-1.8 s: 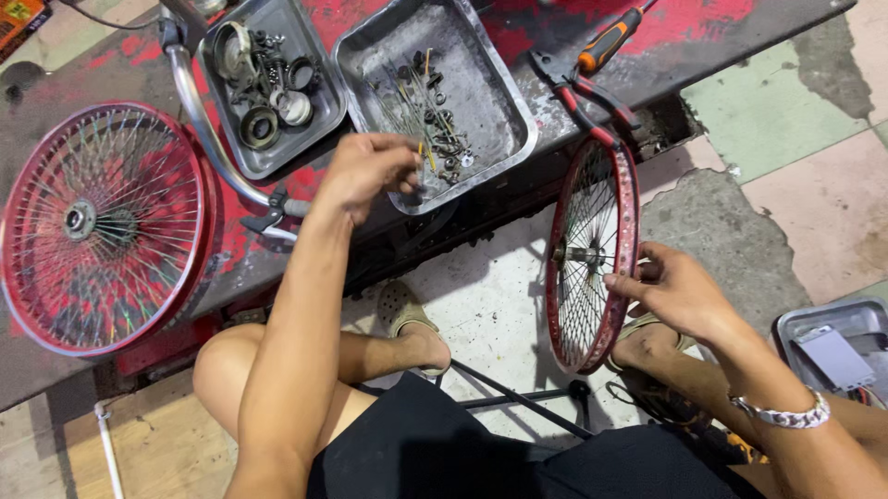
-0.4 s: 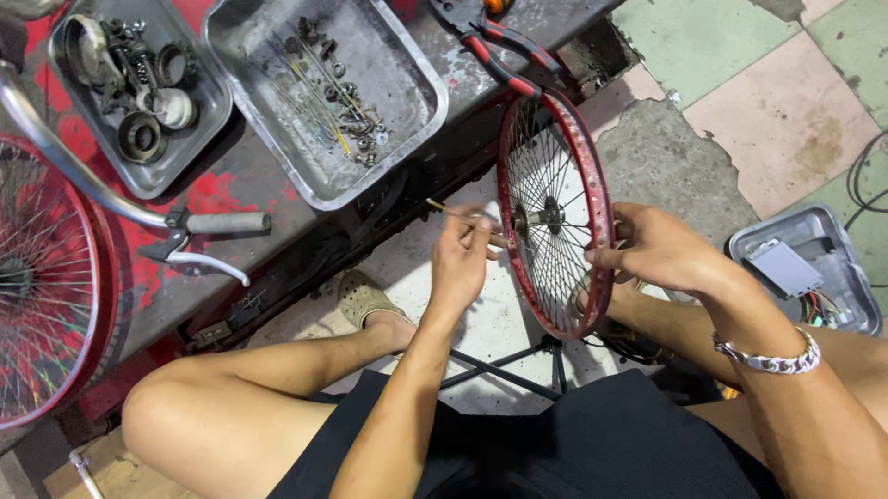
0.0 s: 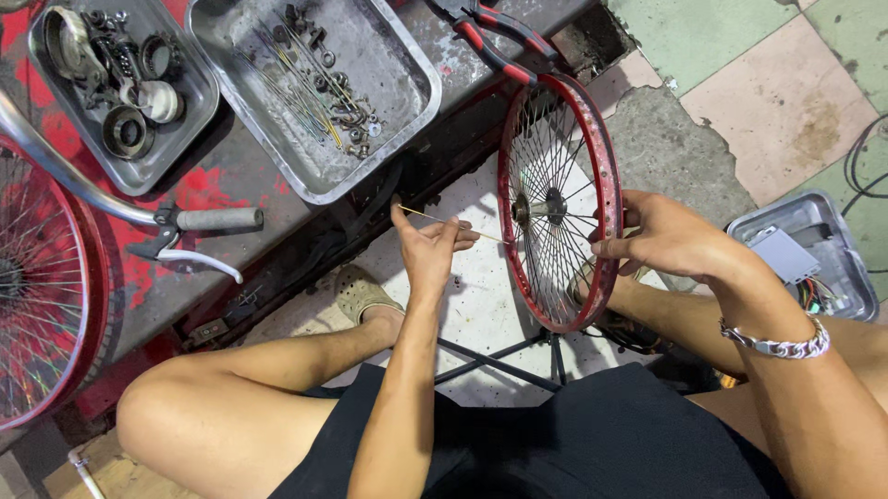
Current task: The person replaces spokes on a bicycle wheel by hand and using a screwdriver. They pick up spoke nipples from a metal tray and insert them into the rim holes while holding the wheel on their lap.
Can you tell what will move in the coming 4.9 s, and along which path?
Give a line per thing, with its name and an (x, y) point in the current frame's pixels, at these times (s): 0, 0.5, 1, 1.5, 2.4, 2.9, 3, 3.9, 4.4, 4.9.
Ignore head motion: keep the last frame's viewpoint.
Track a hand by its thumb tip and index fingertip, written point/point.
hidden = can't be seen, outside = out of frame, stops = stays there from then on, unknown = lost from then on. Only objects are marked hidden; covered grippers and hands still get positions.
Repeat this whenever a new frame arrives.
thin gold spoke: (451, 225) (459, 230) (472, 223) (474, 223) (474, 210) (479, 210) (478, 211) (478, 210) (480, 212) (501, 215)
left hand: (452, 217)/(394, 199) (424, 205)/(437, 203) (425, 211)/(434, 206) (426, 211)/(435, 204) (426, 209)/(432, 205) (429, 210)/(435, 207) (429, 210)/(435, 206) (430, 212)/(436, 205) (431, 212)/(436, 207) (459, 222)/(456, 224)
right hand: (592, 248)/(592, 222) (597, 250)/(595, 225) (589, 251)/(589, 190) (591, 249)/(593, 189) (590, 248)/(590, 187) (589, 248)/(585, 188) (590, 247)/(586, 184) (589, 246)/(587, 192) stops

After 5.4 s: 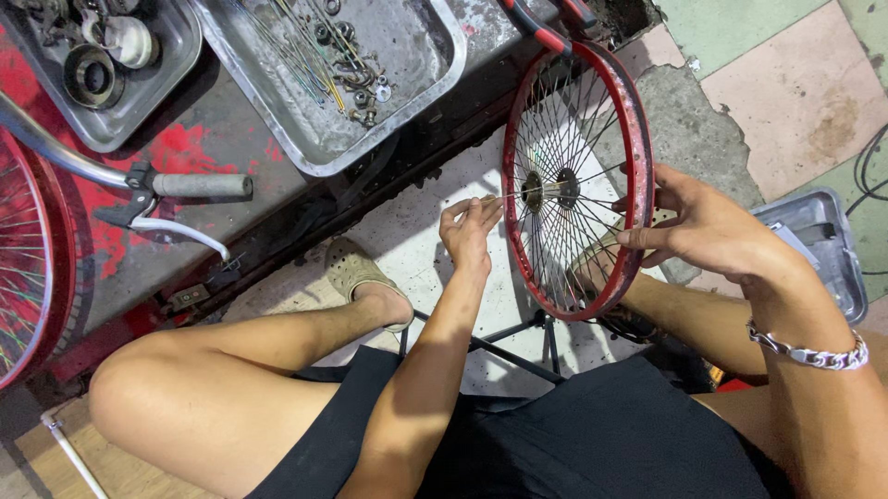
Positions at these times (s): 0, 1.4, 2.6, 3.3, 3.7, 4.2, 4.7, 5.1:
red-rimmed spoked bicycle wheel: (574, 183) (577, 186) (576, 179) (566, 193) (579, 192) (575, 208) (575, 218) (571, 224)
thin gold spoke: (516, 194) (531, 196) (535, 189) (553, 194) (568, 192) hidden hidden hidden
left hand: (475, 201)/(469, 201) (474, 202)/(469, 203) (481, 210)/(476, 210) (509, 212)/(506, 211) (524, 217)/(521, 203) (553, 228)/(531, 187) (560, 231)/(552, 198) (568, 231)/(558, 204)
right hand: (619, 238)/(616, 170) (625, 211)/(642, 136) (612, 187)/(649, 139) (584, 187)/(572, 190) (598, 186)/(588, 183) (600, 209)/(584, 208) (627, 211)/(598, 208) (615, 211)/(608, 210)

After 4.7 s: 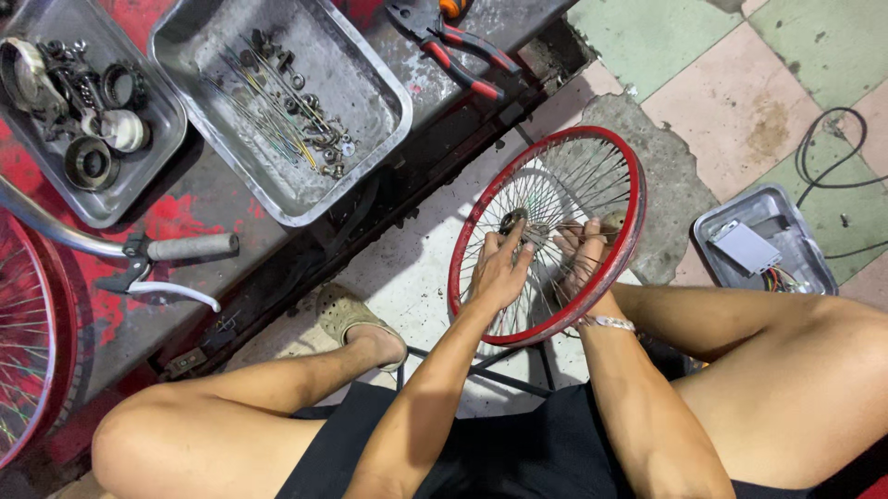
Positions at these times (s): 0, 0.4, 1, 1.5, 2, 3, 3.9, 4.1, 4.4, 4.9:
red-rimmed spoked bicycle wheel: (547, 234) (539, 240) (503, 259) (515, 254) (532, 227) (516, 227) (506, 235) (507, 235) (509, 238) (519, 239)
left hand: (531, 248)/(521, 218) (536, 246)/(523, 223) (514, 257)/(511, 243) (535, 249)/(532, 235) (494, 246)/(495, 234) (530, 263)/(525, 205) (521, 230)/(514, 214) (520, 233)/(512, 219) (526, 230)/(511, 215) (531, 231)/(527, 220)
right hand: (595, 222)/(570, 223) (576, 223)/(571, 223) (519, 254)/(518, 244) (542, 277)/(542, 242) (579, 213)/(579, 206) (553, 213)/(554, 202) (538, 247)/(531, 222) (535, 250)/(529, 229) (525, 236)/(524, 206) (535, 233)/(524, 210)

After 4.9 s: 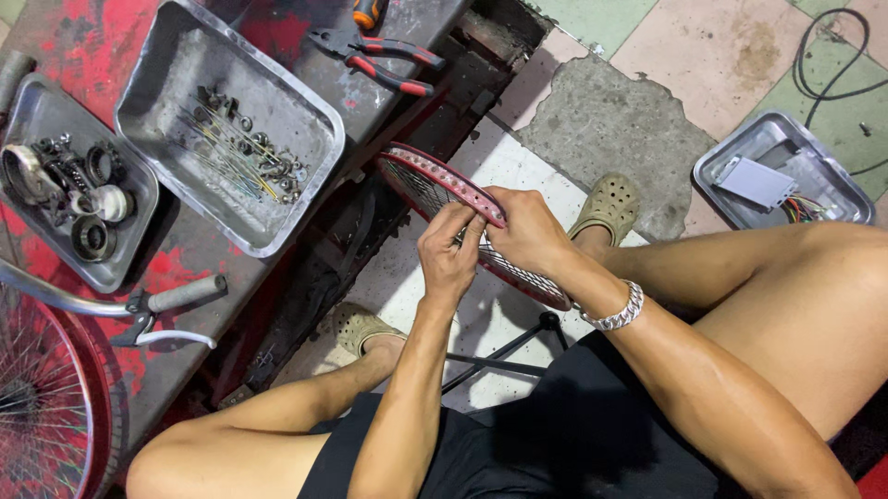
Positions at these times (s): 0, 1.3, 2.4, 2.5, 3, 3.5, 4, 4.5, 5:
left hand: (483, 216)/(479, 206) (517, 445)/(529, 425) (274, 172)/(271, 161) (292, 168)/(284, 154) (301, 163)/(301, 164) (424, 215)/(419, 187) (450, 227)/(450, 212) (448, 230)/(446, 209) (455, 219)/(441, 204)
right hand: (490, 217)/(477, 197) (477, 253)/(473, 224) (484, 254)/(478, 222) (482, 253)/(476, 221) (475, 251)/(471, 222) (470, 260)/(468, 225) (465, 268)/(462, 222) stops

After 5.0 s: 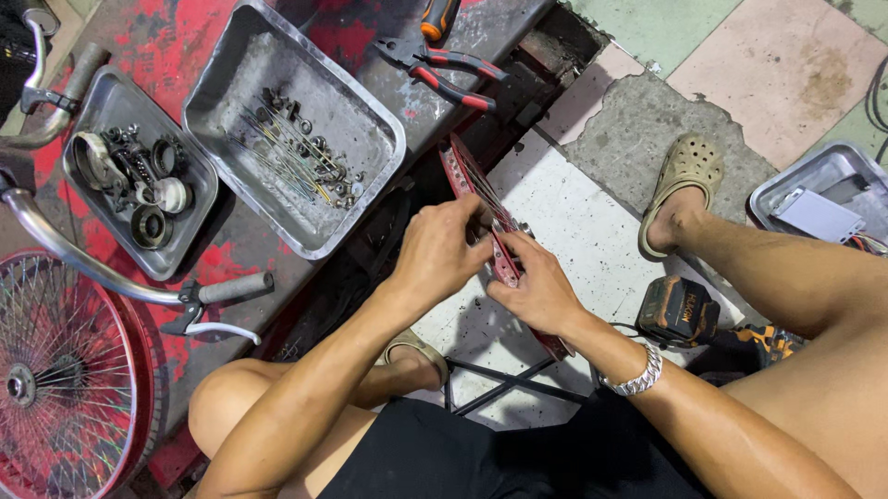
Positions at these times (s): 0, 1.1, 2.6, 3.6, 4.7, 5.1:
left hand: (495, 239)/(481, 222) (478, 248)/(480, 211) (494, 258)/(488, 224) (497, 254)/(496, 242) stops
right hand: (495, 285)/(497, 240) (488, 286)/(493, 240) (498, 273)/(502, 235) (508, 261)/(495, 246) (507, 249)/(489, 237) (505, 251)/(491, 236)

